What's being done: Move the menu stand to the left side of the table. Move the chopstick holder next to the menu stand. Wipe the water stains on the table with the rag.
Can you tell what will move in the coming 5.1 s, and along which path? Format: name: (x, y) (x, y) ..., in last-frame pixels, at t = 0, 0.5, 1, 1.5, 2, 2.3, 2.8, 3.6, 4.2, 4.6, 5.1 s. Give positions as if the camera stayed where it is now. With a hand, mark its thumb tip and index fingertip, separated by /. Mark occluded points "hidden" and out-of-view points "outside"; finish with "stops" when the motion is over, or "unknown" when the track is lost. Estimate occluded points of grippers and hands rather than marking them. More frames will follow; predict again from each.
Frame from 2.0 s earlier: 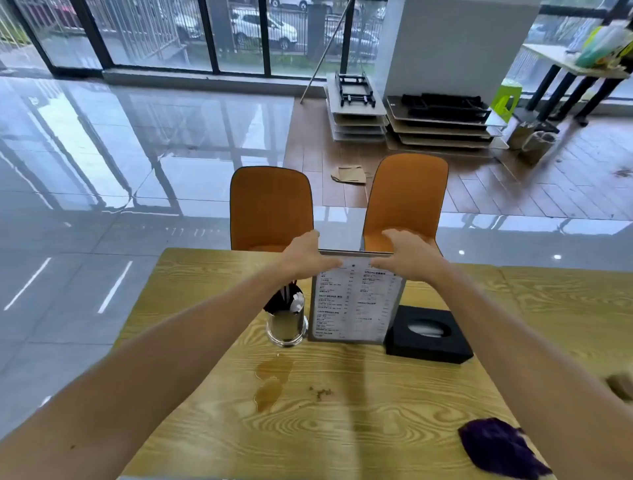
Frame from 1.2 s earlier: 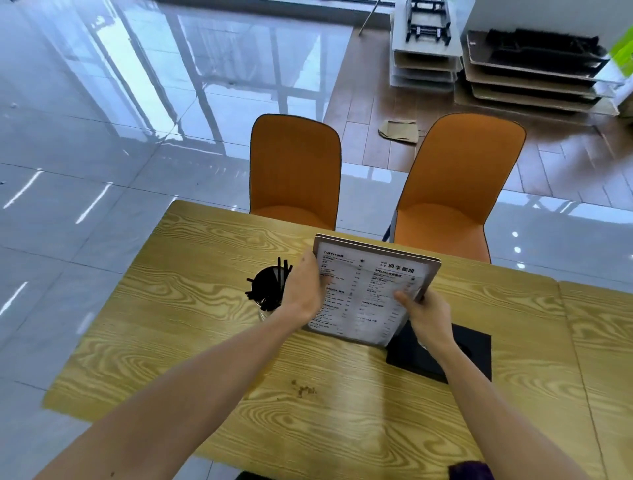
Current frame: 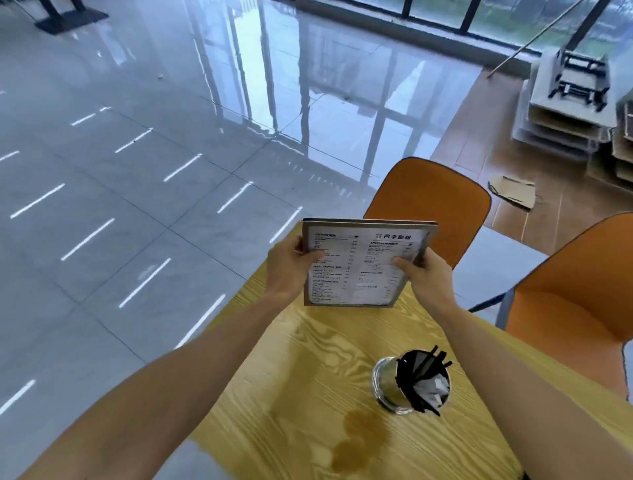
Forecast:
framed menu stand: (361, 263) (301, 247) (296, 245) stops
metal chopstick holder: (411, 382) (411, 382) (411, 382) (411, 382) (411, 382) (411, 382) (378, 359) (234, 320) (225, 319) stops
left hand: (321, 253)/(318, 247) (262, 244)/(258, 239) (259, 239)/(254, 236) (260, 243)/(253, 237) (347, 342)/(338, 310) (391, 399)/(384, 349) (371, 390)/(361, 343) (230, 342)/(212, 315) (233, 356)/(230, 357) (348, 392)/(333, 360) outside
right hand: (397, 259)/(399, 250) (331, 233)/(333, 227) (325, 231)/(327, 225) (330, 239)/(334, 226) (420, 303)/(415, 286) (440, 398)/(434, 352) (393, 395)/(385, 346) (237, 346)/(237, 310) (252, 338)/(261, 308) (356, 387)/(363, 355) outside

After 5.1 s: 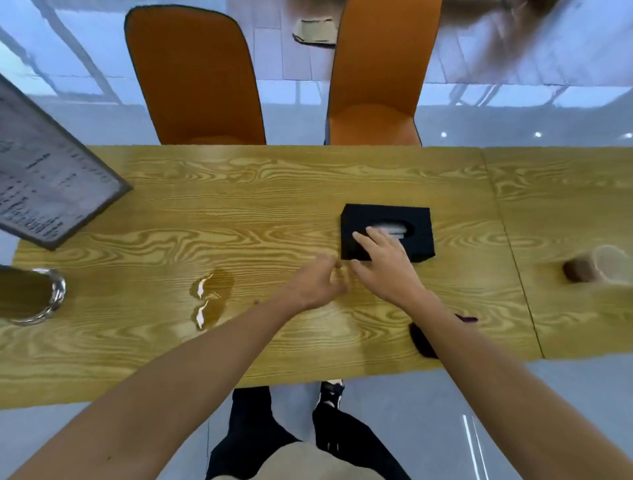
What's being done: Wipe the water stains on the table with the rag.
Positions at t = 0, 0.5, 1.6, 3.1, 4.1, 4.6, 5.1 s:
purple rag: (427, 338) (446, 335) (232, 383) (183, 345) (188, 258) (189, 238) (193, 293)
left hand: (350, 284)/(342, 268) (430, 347)/(426, 333) (243, 369)/(233, 341) (195, 374)/(187, 349) (191, 273)/(180, 248) (191, 251)/(188, 226) (195, 308)/(185, 286)
right hand: (353, 261)/(356, 233) (448, 334)/(454, 321) (261, 344)/(270, 351) (226, 366)/(226, 337) (212, 279)/(211, 256) (212, 253)/(210, 239) (220, 307)/(209, 289)

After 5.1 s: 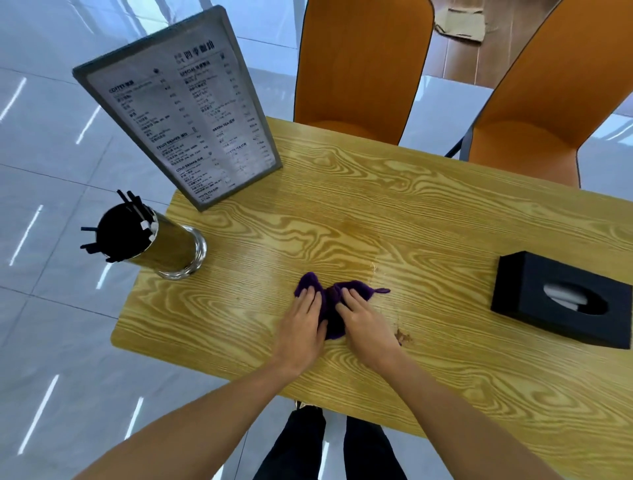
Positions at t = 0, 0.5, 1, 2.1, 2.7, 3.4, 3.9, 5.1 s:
purple rag: (333, 304) (341, 217) (390, 236) (412, 302) (406, 370) outside (421, 412) (449, 429)
left hand: (324, 316)/(316, 288) (331, 232)/(325, 206) (378, 250)/(375, 230) (382, 296)/(388, 275) (380, 356)/(385, 340) (376, 461)/(388, 449) (381, 377)/(379, 362) (413, 371)/(406, 349)
right hand: (347, 322)/(337, 297) (350, 238)/(343, 220) (398, 257)/(391, 244) (420, 295)/(417, 278) (414, 353)/(408, 334) (428, 458)/(409, 450) (430, 363)/(432, 349) (463, 384)/(472, 381)

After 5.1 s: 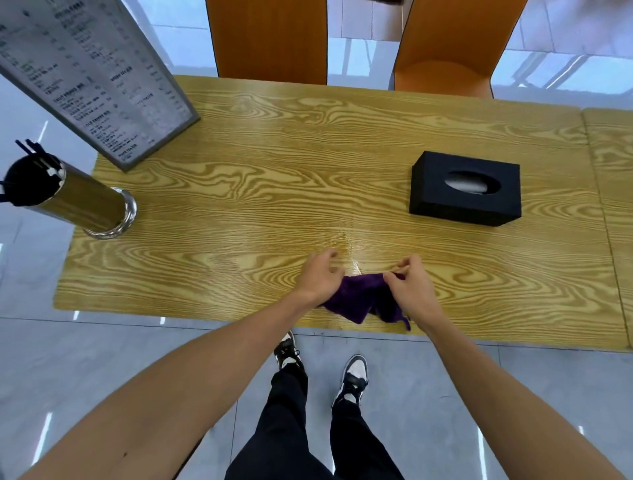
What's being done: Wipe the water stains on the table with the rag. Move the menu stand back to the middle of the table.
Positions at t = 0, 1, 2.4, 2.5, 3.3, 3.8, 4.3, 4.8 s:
purple rag: (364, 298) (308, 335) (343, 263) (368, 265) (551, 287) (523, 288) stops
left hand: (342, 272)/(338, 259) (307, 328)/(301, 322) (342, 256)/(328, 252) (363, 257)/(350, 252) (531, 298)/(520, 289) (402, 208)/(400, 217) (146, 70)/(113, 91) (87, 81)/(42, 115)
right hand: (385, 272)/(394, 269) (326, 323)/(324, 319) (348, 263)/(344, 254) (371, 265)/(366, 256) (534, 294)/(542, 287) (431, 205)/(457, 208) (171, 62)/(188, 40) (128, 62)/(136, 43)

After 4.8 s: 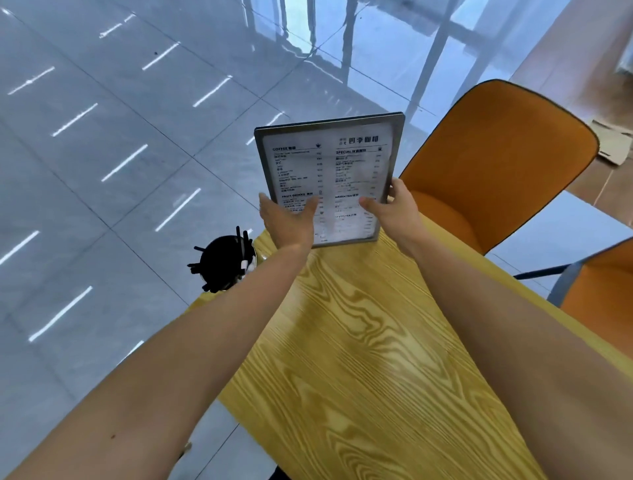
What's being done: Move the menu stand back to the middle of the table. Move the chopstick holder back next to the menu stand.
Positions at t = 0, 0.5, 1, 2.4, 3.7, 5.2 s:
framed menu stand: (330, 182) (353, 204) (489, 296) outside (559, 462) (604, 457)
metal chopstick holder: (228, 264) (228, 264) (228, 264) (228, 264) (274, 265) (425, 354)
left hand: (319, 196)/(264, 194) (330, 215)/(304, 215) (451, 292)/(420, 279) (480, 401)/(449, 374) (279, 292)/(247, 260) (436, 416)/(419, 376)
right hand: (362, 199)/(377, 180) (399, 211)/(402, 207) (534, 319)/(540, 321) outside (266, 292)/(284, 245) outside

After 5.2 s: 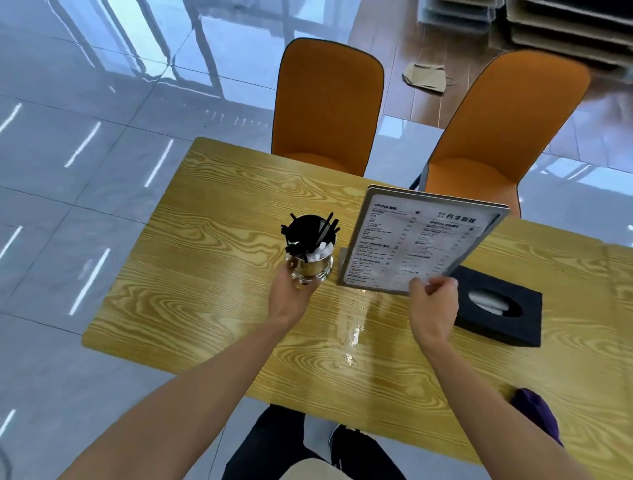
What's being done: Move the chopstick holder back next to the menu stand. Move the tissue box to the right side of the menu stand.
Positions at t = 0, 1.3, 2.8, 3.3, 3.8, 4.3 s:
framed menu stand: (413, 242) (409, 244) (399, 241) stops
black tissue box: (494, 307) (494, 307) (509, 286) (486, 295) (470, 294) (471, 297)
left hand: (321, 280)/(302, 260) (356, 287)/(347, 252) (479, 301)/(450, 272) (451, 318)/(440, 311) (439, 325)/(432, 328) (429, 317)/(427, 312)
right hand: (418, 277)/(428, 283) (448, 273)/(444, 273) (519, 297)/(532, 288) (502, 297)/(508, 293) (486, 294)/(489, 286) (483, 307)/(493, 292)

